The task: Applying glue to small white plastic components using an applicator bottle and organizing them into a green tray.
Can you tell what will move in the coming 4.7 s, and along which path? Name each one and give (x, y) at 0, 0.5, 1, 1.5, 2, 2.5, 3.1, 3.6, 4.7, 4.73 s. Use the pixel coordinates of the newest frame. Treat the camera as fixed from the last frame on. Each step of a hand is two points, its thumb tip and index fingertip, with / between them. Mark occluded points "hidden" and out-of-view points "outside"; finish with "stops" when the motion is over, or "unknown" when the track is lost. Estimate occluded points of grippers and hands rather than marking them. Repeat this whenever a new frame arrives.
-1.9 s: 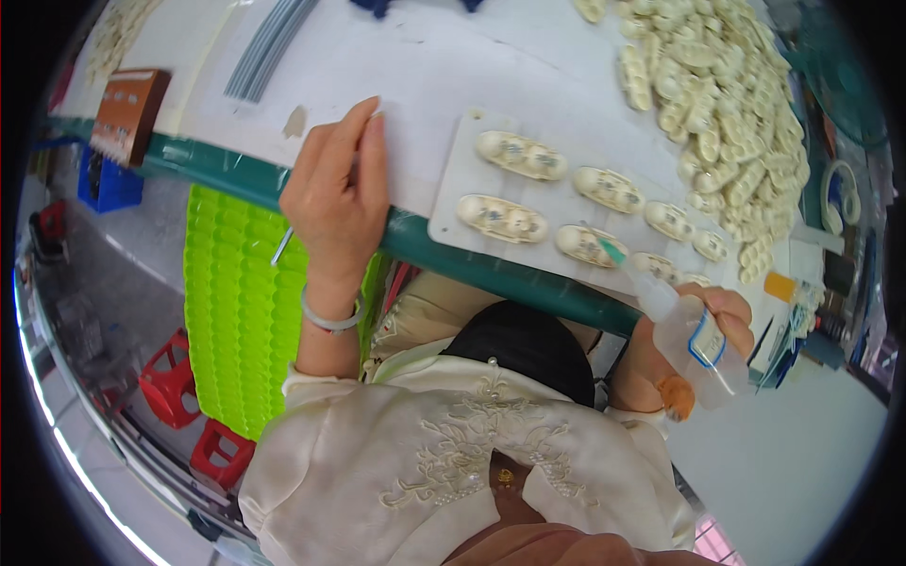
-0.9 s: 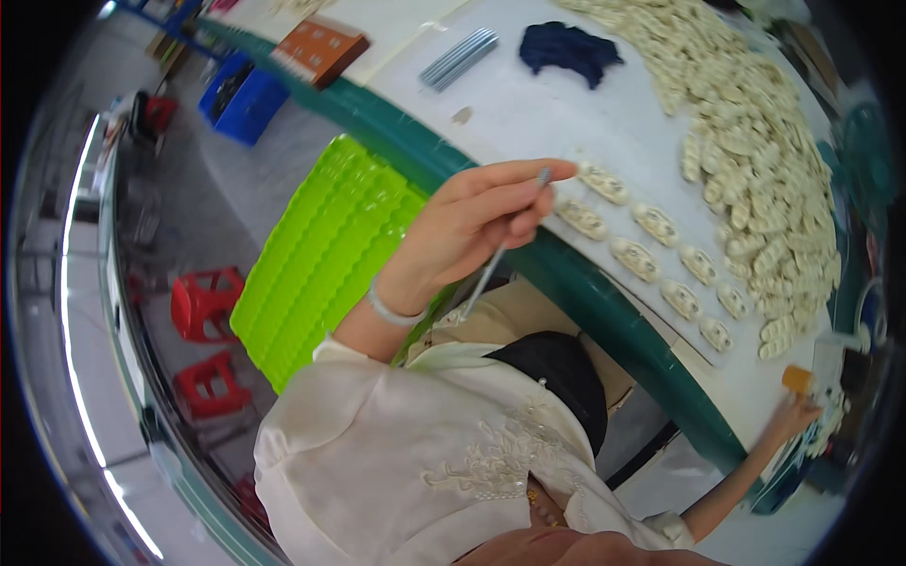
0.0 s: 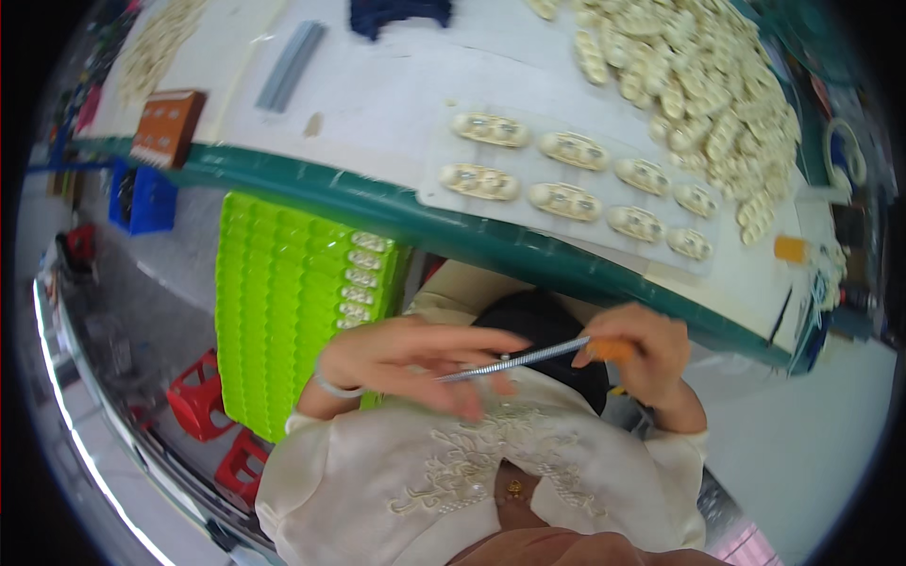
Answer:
thin silver rod of stacked magnets: (512, 362) (369, 314) (319, 268) (299, 180) (437, 112) (469, 99) (504, 98) (477, 135) (354, 88) (361, 85)
left hand: (447, 413)/(512, 332) (475, 325)/(473, 303) (445, 293)/(442, 276) (419, 183)/(411, 156) (475, 174)/(481, 151) (481, 176)/(490, 153) (483, 178)/(481, 150) (477, 185)/(478, 161) (364, 37)/(374, 23) (371, 31)/(381, 17)
right hand: (596, 344)/(593, 330) (497, 318)/(482, 307) (503, 346)/(509, 329) (558, 205)/(539, 168) (548, 214)/(525, 189) (550, 216)/(524, 191) (543, 189)/(530, 159) (515, 165)/(500, 171) (515, 179)/(523, 182) (515, 178)/(522, 181)

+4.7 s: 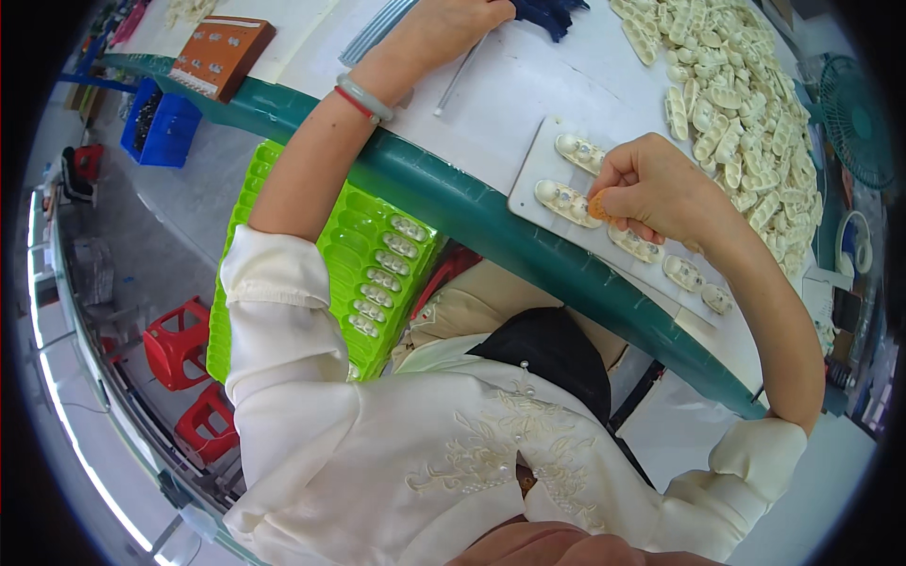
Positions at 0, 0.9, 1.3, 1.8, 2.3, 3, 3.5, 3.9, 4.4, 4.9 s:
amber glue applicator bottle: (793, 320) (793, 320) (793, 320) (793, 320) (786, 335) (783, 312) (742, 278) (717, 275) (667, 296) (660, 300)
thin silver rod of stacked magnets: (460, 69) (482, 61) stops
left hand: (492, 21)/(506, 12) (544, 217)/(576, 210) (543, 221)/(573, 208) (516, 193)/(541, 189) (536, 215)/(569, 203) (534, 225)/(569, 216) (538, 227)/(568, 221) (535, 217)/(564, 212) (519, 152)/(519, 127) (515, 145)/(522, 125)
right hand: (606, 211)/(610, 215) (601, 205)/(602, 210) (711, 248)/(694, 243) (770, 367)/(785, 360) (781, 337)/(785, 334) (795, 344)/(786, 281) (775, 309)/(739, 247) (713, 279)/(717, 234) (638, 298)/(676, 277) (620, 291)/(666, 279)

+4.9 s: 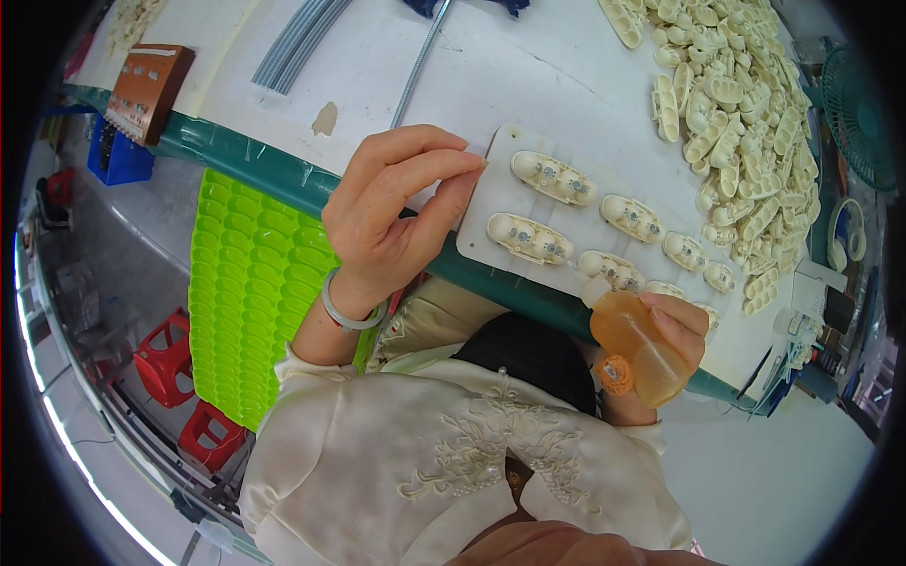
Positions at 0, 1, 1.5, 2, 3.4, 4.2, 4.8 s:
amber glue applicator bottle: (637, 344) (645, 339) (643, 341) (640, 336) (739, 362) (776, 349) (776, 349)
white oval plastic component: (704, 317) (704, 317) (704, 317) (704, 317) (704, 317) (704, 317) (738, 328)
right hand: (594, 321)/(645, 317) (591, 324)/(655, 304) (604, 326)/(656, 315) (599, 323)/(654, 308) (741, 371)/(769, 359) (764, 356)/(783, 373) (726, 336)/(744, 317)

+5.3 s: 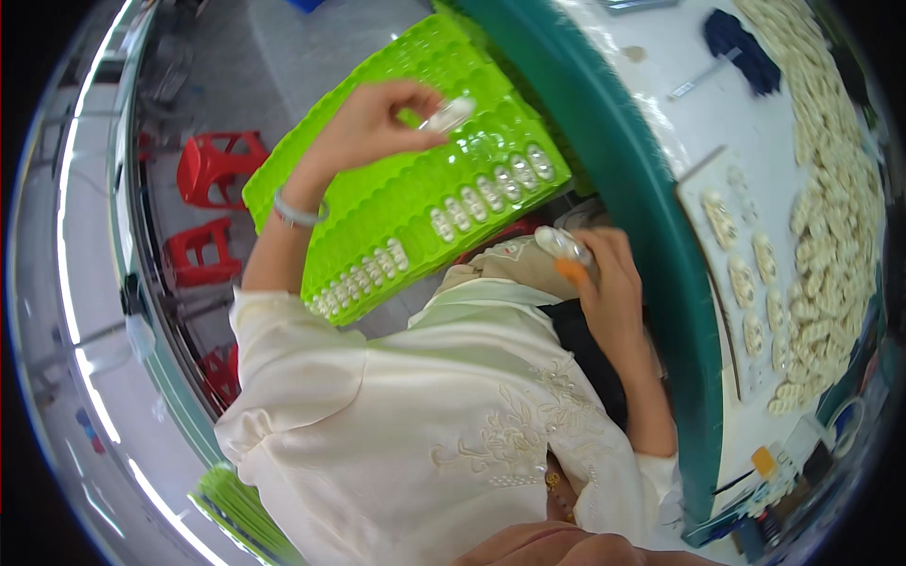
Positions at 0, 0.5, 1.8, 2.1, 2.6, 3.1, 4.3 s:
white oval plastic component: (449, 117) (398, 253) (417, 240) (417, 241) (416, 241) (414, 239) (407, 239)
white oval plastic component: (562, 246) (427, 232) (432, 233) (431, 233) (429, 235) (426, 232) (459, 213)
left hand: (441, 142)/(442, 111) (408, 267)/(385, 247) (436, 260)/(405, 229) (444, 256)/(414, 228) (446, 260)/(418, 231) (444, 262)/(426, 242) (455, 267)/(449, 247)
right hand: (572, 271)/(583, 245) (433, 241)/(441, 215) (450, 254)/(457, 248) (466, 256)/(466, 252) (455, 252)/(456, 243) (446, 240)/(451, 257) (489, 224)/(479, 231)

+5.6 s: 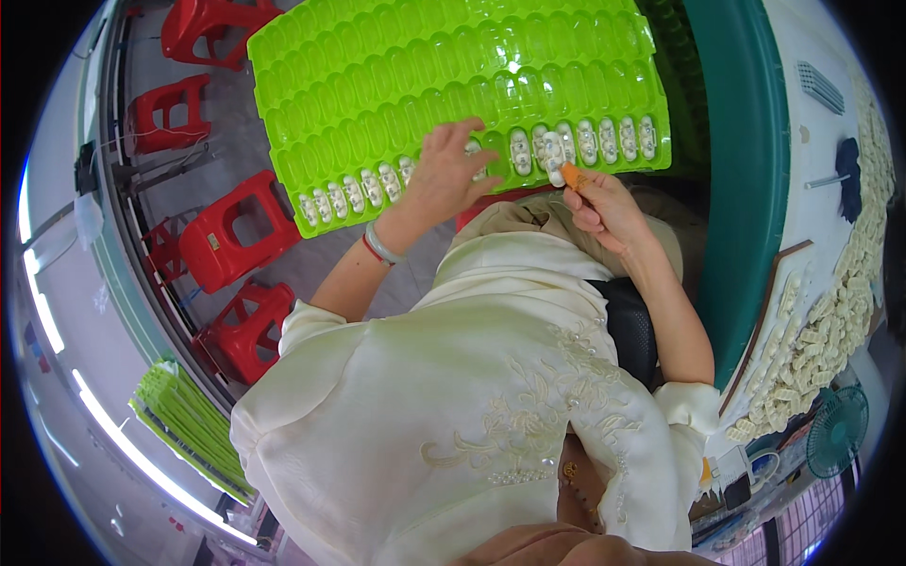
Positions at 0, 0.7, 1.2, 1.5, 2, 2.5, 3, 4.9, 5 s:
white oval plastic component: (553, 157) (499, 161) (494, 159) (492, 157) (488, 157) (491, 154) (496, 154) hidden hidden
left hand: (490, 177)/(489, 159) (391, 127)/(447, 106) (363, 134)/(464, 103) (450, 164)/(455, 142) (471, 181)/(465, 146) (488, 178)/(479, 147) (497, 180)/(487, 166) (776, 372)/(772, 366) (775, 375)/(772, 365)
right hand: (571, 177)/(556, 181) (511, 174)/(506, 189) (501, 170)/(514, 179) (506, 170)/(510, 173) (501, 172)/(495, 183) (515, 165)/(504, 175) (519, 165)/(511, 175) (716, 476)/(754, 420) (715, 476)/(754, 420)

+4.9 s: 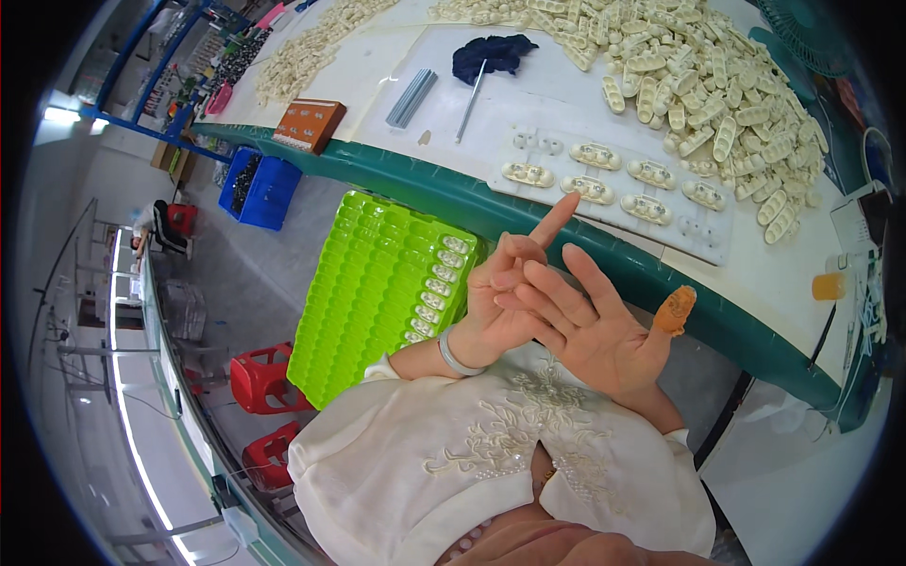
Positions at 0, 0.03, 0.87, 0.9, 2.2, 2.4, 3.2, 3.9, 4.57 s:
left hand: (493, 227)/(570, 203) (490, 231)/(568, 204) (446, 249)/(556, 201) (447, 247)/(556, 201) (437, 208)/(507, 171) unknown
right hand: (689, 309)/(567, 249) (687, 310)/(565, 250) (672, 282)/(556, 238) (672, 281)/(555, 238) (652, 314)/(580, 227) (670, 293)/(578, 221) (678, 246)/(579, 204) unknown

